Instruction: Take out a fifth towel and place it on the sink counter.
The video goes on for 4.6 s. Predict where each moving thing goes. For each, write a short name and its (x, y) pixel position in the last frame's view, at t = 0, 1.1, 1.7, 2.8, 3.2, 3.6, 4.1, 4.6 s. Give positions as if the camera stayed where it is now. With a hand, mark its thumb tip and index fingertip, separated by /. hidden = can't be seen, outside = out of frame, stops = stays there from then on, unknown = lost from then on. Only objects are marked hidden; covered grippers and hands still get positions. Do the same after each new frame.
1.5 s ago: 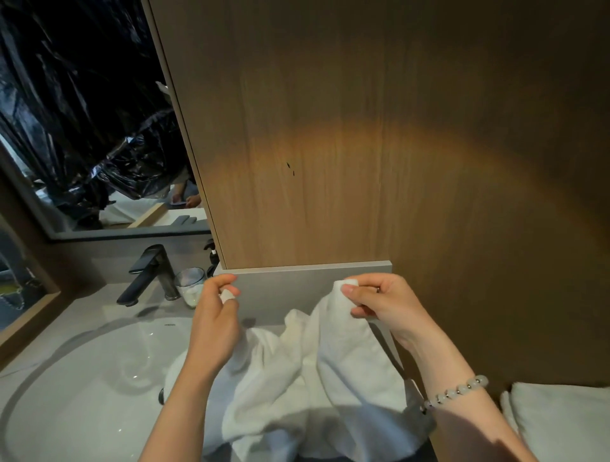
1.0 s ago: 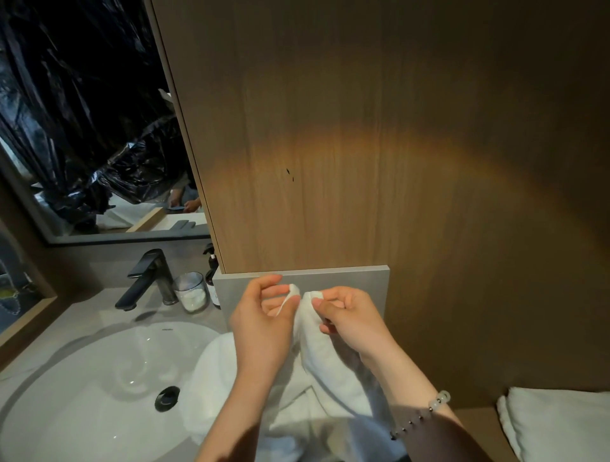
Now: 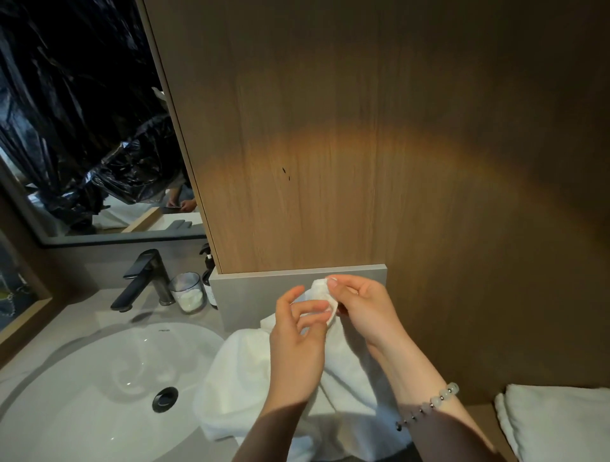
white towel: (329, 391) (334, 385) (320, 355) (319, 328) (321, 313) (294, 277) (308, 281) (307, 360)
left hand: (319, 316)/(311, 288) (298, 406)/(294, 358) (245, 296)/(262, 297) (185, 254)/(165, 255) (172, 244)/(169, 252) (164, 152)/(179, 160) (139, 126)/(152, 128) (133, 183)/(146, 189)
right hand: (327, 281)/(321, 282) (366, 253)/(349, 260) (396, 220)/(379, 225) (425, 209)/(416, 207) (422, 195)/(414, 193) (426, 175)/(410, 181) (477, 148)/(468, 143) (483, 174)/(473, 175)

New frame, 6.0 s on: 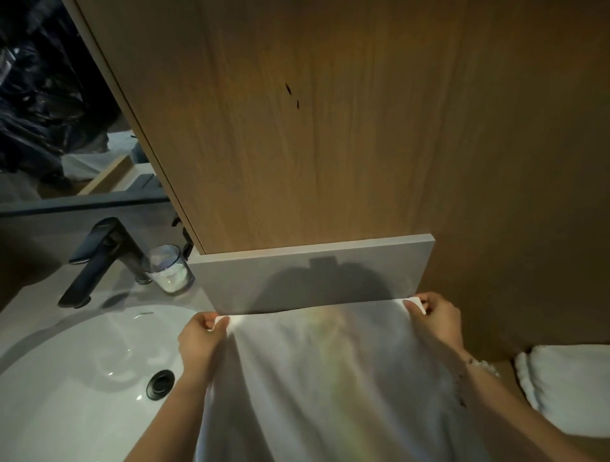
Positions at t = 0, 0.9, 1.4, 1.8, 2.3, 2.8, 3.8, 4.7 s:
white towel: (329, 395) (340, 423) (334, 416) (342, 438) (334, 417) (344, 430) (344, 440) outside
left hand: (223, 319)/(219, 321) (211, 349)/(213, 361) (217, 347)/(212, 357) (205, 388)/(199, 407) (207, 385)/(201, 401) (196, 432)/(190, 445) outside outside
right hand: (408, 300)/(409, 302) (277, 373)/(280, 322) (359, 345)/(372, 306) (290, 416)/(294, 365) (402, 400)/(387, 330) (302, 449)/(308, 429) outside/(342, 417) outside

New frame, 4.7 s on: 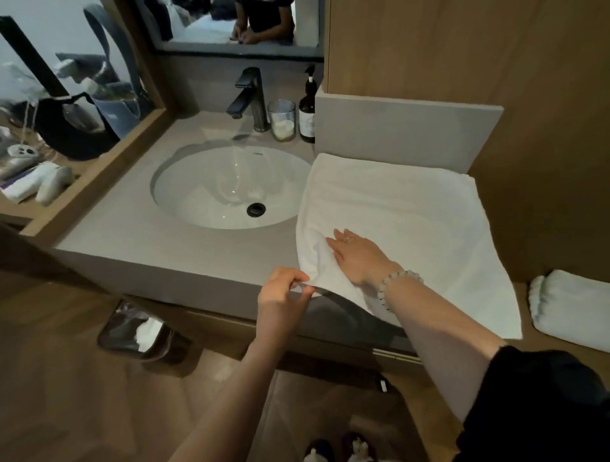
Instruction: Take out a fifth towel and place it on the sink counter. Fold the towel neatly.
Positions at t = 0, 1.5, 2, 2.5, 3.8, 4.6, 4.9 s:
white towel: (400, 233) (393, 238) (384, 235) (376, 235) (369, 247) stops
left hand: (312, 288)/(306, 283) (292, 285)/(296, 290) (289, 293)/(288, 290) (283, 291)/(277, 288) (391, 236)/(375, 210) (367, 216)/(344, 196) (406, 194)/(377, 183)
right hand: (333, 249)/(326, 234) (325, 254)/(321, 261) (381, 304)/(383, 313) (485, 309)/(481, 307) (456, 249)/(469, 229) (461, 225)/(475, 211) (428, 193)/(421, 199)

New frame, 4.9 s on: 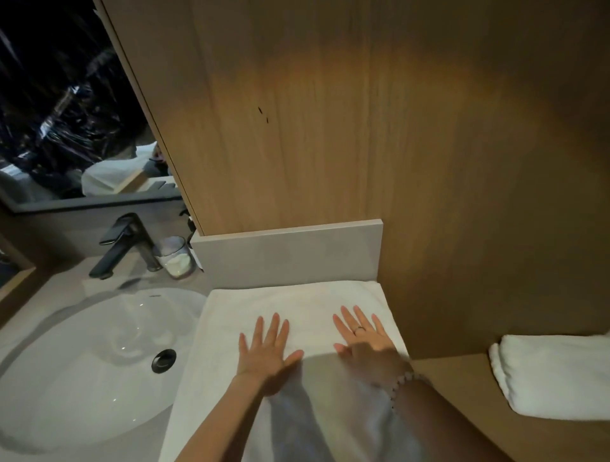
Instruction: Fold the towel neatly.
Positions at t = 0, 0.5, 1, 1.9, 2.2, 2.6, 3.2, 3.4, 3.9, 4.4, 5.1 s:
white towel: (300, 376) (300, 376) (300, 376) (305, 369) (303, 372) (303, 365) (301, 352) stops
left hand: (301, 350)/(285, 315) (252, 340)/(227, 316) (242, 451)/(219, 403) outside outside (176, 439)/(171, 436) (189, 358)/(181, 360) (195, 350)/(189, 353) (200, 354)/(189, 358) (289, 370)/(279, 338) (247, 350)/(228, 335)
right hand: (333, 330)/(337, 321) (331, 340)/(357, 286) outside/(305, 442) outside outside/(412, 460) (408, 403)/(412, 407) (384, 338)/(393, 337) (381, 330)/(391, 337) (382, 334)/(399, 334) (298, 377)/(300, 341) (347, 338)/(366, 306)

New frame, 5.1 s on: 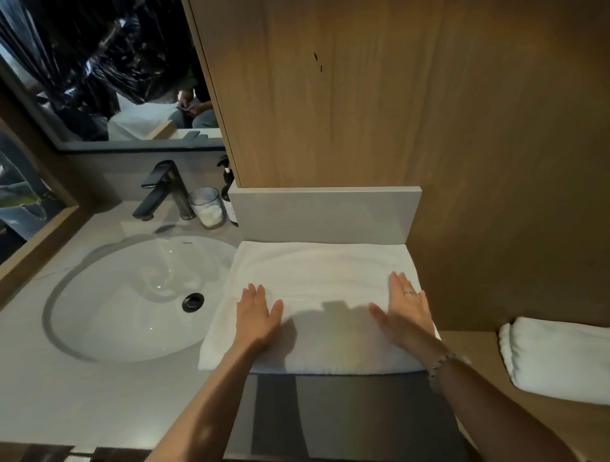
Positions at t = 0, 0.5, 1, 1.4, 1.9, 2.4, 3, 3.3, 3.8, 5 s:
white towel: (326, 307) (329, 310) (323, 310) (324, 310) (324, 307) (316, 313) (320, 339) (322, 342) (324, 337) (321, 334)
left hand: (275, 299)/(257, 284) (250, 259)/(246, 253) (259, 254)/(256, 257) (245, 246)/(242, 257) (242, 261)/(243, 253) (226, 270)/(227, 261) (217, 349)/(222, 325) (231, 357)/(225, 319) (210, 353)/(218, 342) (317, 320)/(311, 288)
right hand: (372, 298)/(393, 271) (388, 256)/(386, 262) (385, 250)/(386, 256) (387, 252)/(384, 262) (385, 239)/(385, 257) (407, 252)/(408, 251) (421, 340)/(422, 320) (412, 328)/(433, 326) (422, 333)/(425, 349) (303, 351)/(313, 318)

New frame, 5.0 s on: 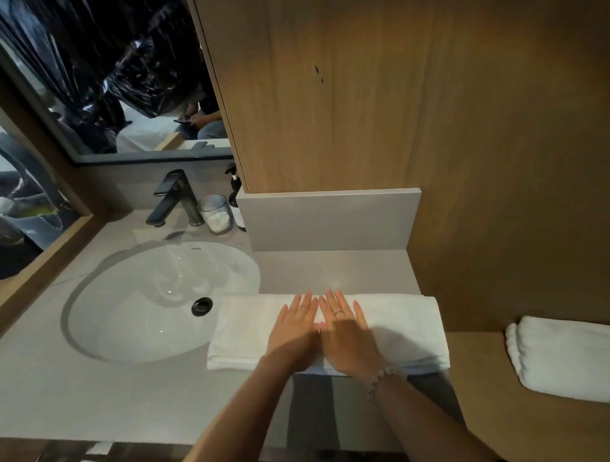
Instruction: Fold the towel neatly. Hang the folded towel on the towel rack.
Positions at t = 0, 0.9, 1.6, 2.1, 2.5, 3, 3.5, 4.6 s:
white towel: (328, 333) (328, 333) (331, 330) (404, 225) outside hidden hidden hidden
left hand: (324, 319)/(317, 288) (277, 311)/(247, 297) (307, 335)/(291, 349) (384, 197)/(358, 191) outside unknown
right hand: (311, 349)/(320, 317) (358, 302)/(373, 285) (303, 298)/(313, 292) (424, 204)/(423, 205) unknown

